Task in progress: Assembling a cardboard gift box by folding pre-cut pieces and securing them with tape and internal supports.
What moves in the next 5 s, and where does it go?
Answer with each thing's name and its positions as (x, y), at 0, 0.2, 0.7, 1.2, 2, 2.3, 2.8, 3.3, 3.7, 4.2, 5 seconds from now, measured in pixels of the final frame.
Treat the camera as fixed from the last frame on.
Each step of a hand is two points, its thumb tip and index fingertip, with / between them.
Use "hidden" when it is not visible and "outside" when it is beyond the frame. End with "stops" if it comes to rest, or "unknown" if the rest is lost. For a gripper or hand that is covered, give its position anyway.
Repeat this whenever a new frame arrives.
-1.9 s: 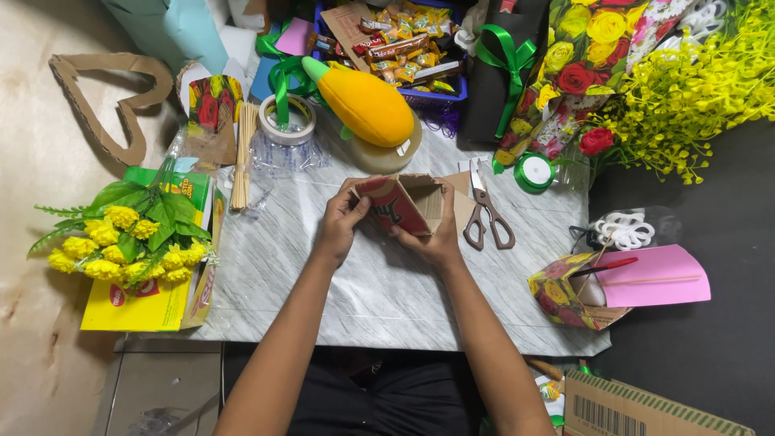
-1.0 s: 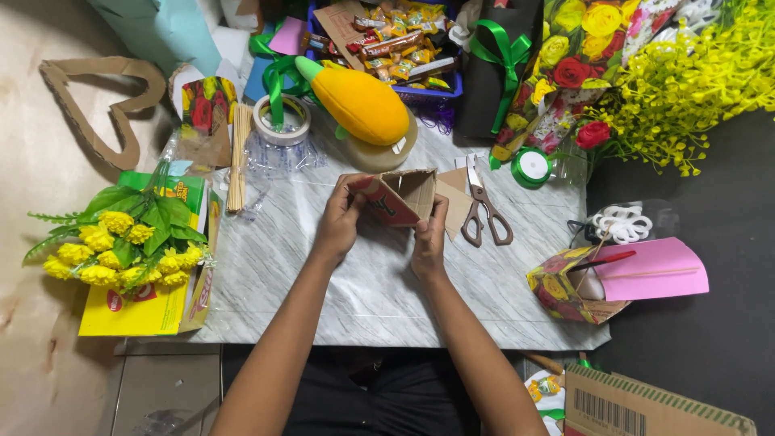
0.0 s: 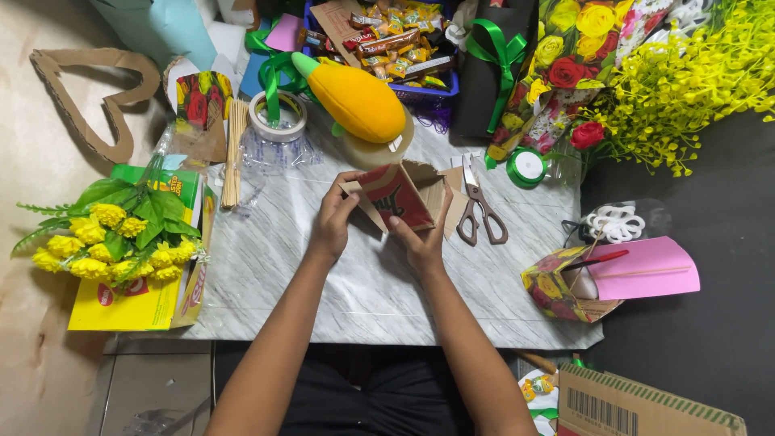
triangular cardboard box frame with red print: (401, 199) (396, 199) (389, 194) (385, 196) (389, 202) (392, 202) stops
triangular cardboard base piece: (361, 201) (356, 198) (384, 196) (382, 196) (381, 194) (385, 195) (388, 199) stops
left hand: (356, 197)/(368, 179) (356, 201)/(344, 157) (353, 207)/(368, 177) (362, 210)/(365, 176) (363, 206)/(351, 162) (365, 210)/(351, 156) (359, 195)/(364, 163) (364, 192)/(366, 159) (362, 188)/(365, 162) (362, 192)/(361, 171) (360, 192)/(354, 157)
right hand: (385, 223)/(432, 180) (383, 223)/(433, 180) (373, 222)/(408, 191) (368, 223)/(398, 197) (366, 232)/(403, 192) (367, 232)/(420, 185) (370, 230)/(421, 184) (366, 227)/(420, 184) (370, 231)/(426, 187) (375, 229)/(435, 190) (369, 227)/(423, 184)

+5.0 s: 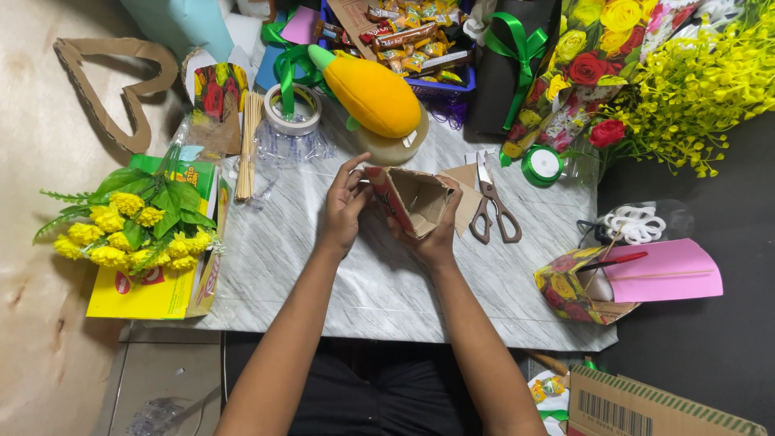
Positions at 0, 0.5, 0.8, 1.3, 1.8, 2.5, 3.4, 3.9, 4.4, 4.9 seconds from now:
left hand: (374, 188)/(369, 152) (370, 184)/(375, 163) (364, 182)/(368, 165) (362, 182)/(368, 167) (372, 204)/(373, 169) (393, 222)/(392, 169) (368, 221)/(384, 181) (355, 216)/(372, 172) (349, 216)/(374, 175) (347, 214)/(373, 181)
right hand: (382, 223)/(437, 181) (379, 223)/(435, 178) (378, 225)/(433, 171) (378, 227)/(428, 192) (404, 225)/(459, 179) (389, 227)/(431, 194) (396, 235)/(417, 206) stops

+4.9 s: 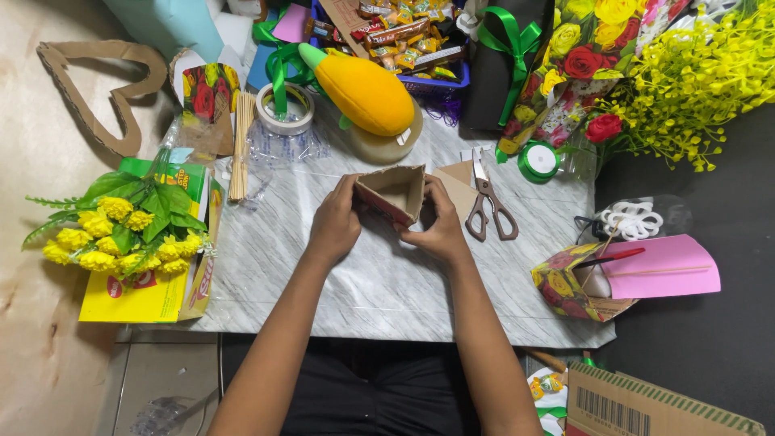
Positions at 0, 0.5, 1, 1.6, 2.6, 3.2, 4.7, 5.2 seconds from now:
right hand: (393, 228)/(412, 200) (393, 226)/(413, 200) (396, 228)/(414, 200) (396, 230)/(417, 201) (397, 232)/(423, 166) (396, 232)/(423, 166) (387, 228)/(411, 209) (422, 210)/(419, 210)

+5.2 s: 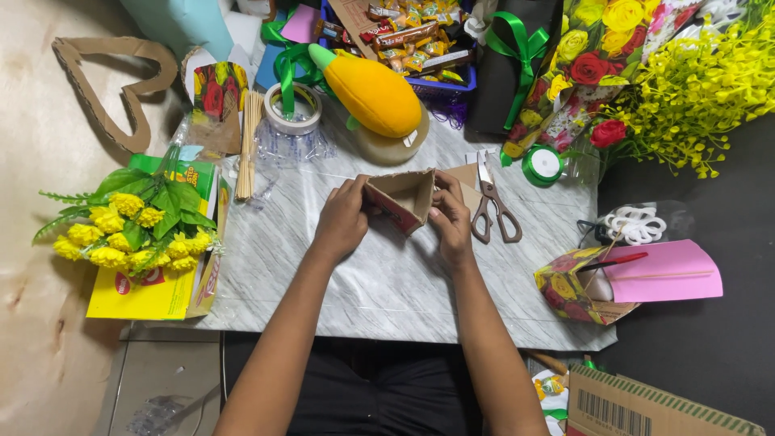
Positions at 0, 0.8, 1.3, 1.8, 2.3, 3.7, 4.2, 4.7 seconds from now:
triangular cardboard box frame with red print: (400, 201) (399, 197) (399, 200) (401, 202) (419, 192) (389, 198) stops
left hand: (350, 213)/(372, 187) (350, 215)/(371, 187) (350, 214)/(370, 189) (354, 219)/(378, 181) (408, 202)/(359, 148) (382, 212)/(379, 155) stops
right hand: (429, 210)/(426, 211) (402, 225)/(435, 191) (395, 236)/(426, 170) (394, 234)/(426, 173) (390, 216)/(452, 173) (393, 232)/(404, 178) (391, 228)/(405, 177) (393, 238)/(404, 180)

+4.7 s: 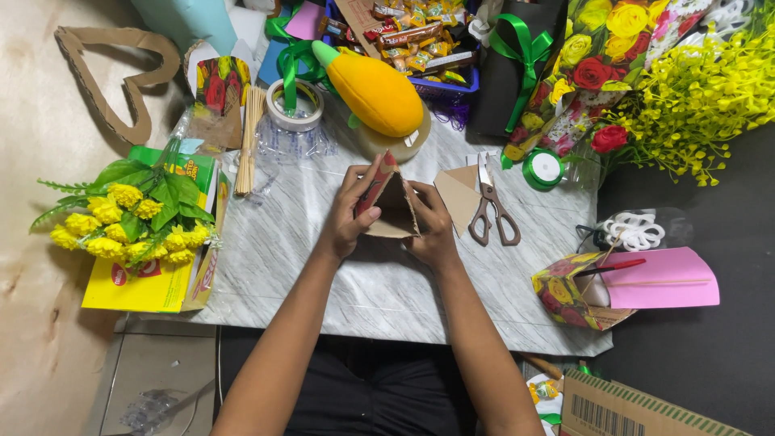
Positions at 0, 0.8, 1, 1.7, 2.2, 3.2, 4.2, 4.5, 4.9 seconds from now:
triangular cardboard box frame with red print: (387, 199) (386, 199) (386, 198) (387, 197) (387, 197) (384, 187) (404, 182) (402, 178) (398, 177)
left hand: (379, 215)/(379, 155) (376, 212)/(377, 154) (377, 214)/(378, 155) (378, 211)/(377, 155) (376, 209)/(374, 155) (370, 198)/(361, 147) (369, 196)/(374, 165) (385, 195)/(377, 167) (385, 197)/(377, 175)
right hand: (391, 238)/(404, 180) (384, 228)/(401, 180) (384, 229)/(398, 183) (388, 225)/(398, 181) (385, 222)/(399, 186) (379, 239)/(424, 173) (394, 220)/(447, 170) (412, 209)/(442, 160) (390, 228)/(463, 169)

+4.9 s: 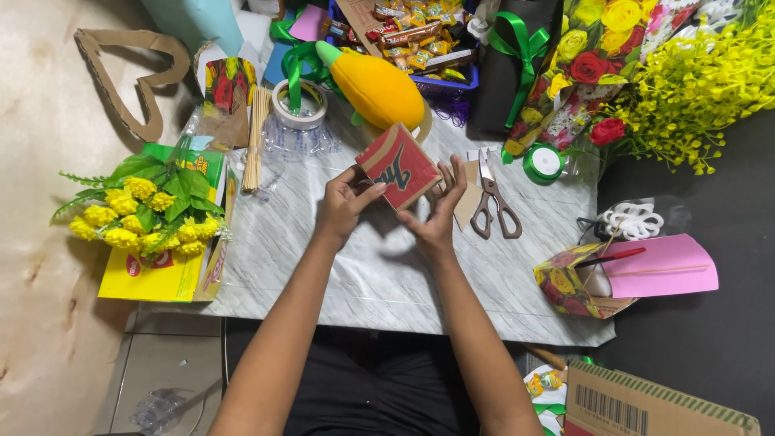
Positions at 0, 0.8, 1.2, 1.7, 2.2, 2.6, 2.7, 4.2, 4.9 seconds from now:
triangular cardboard box frame with red print: (400, 167) (387, 186) (388, 187) (394, 183) (400, 186) (401, 187) (400, 187) (403, 184) (399, 180)
triangular cardboard base piece: hidden (395, 186) (398, 187) (402, 183) (403, 185) (405, 185) (404, 186) (451, 179) (451, 179)
left hand: (386, 187)/(379, 166) (389, 210)/(366, 139) (387, 200)/(374, 146) (415, 237)/(383, 149) (412, 224)/(391, 152) (409, 221)/(393, 154) (413, 228)/(392, 154) (412, 213)/(399, 155) (400, 206)/(386, 147)
right hand: (392, 216)/(462, 159) (405, 198)/(405, 190) (386, 217)/(419, 169) (395, 209)/(423, 168) (398, 207)/(423, 169) (398, 208)/(423, 169) (398, 208)/(421, 170) (419, 197)/(420, 165) (406, 207)/(417, 168)

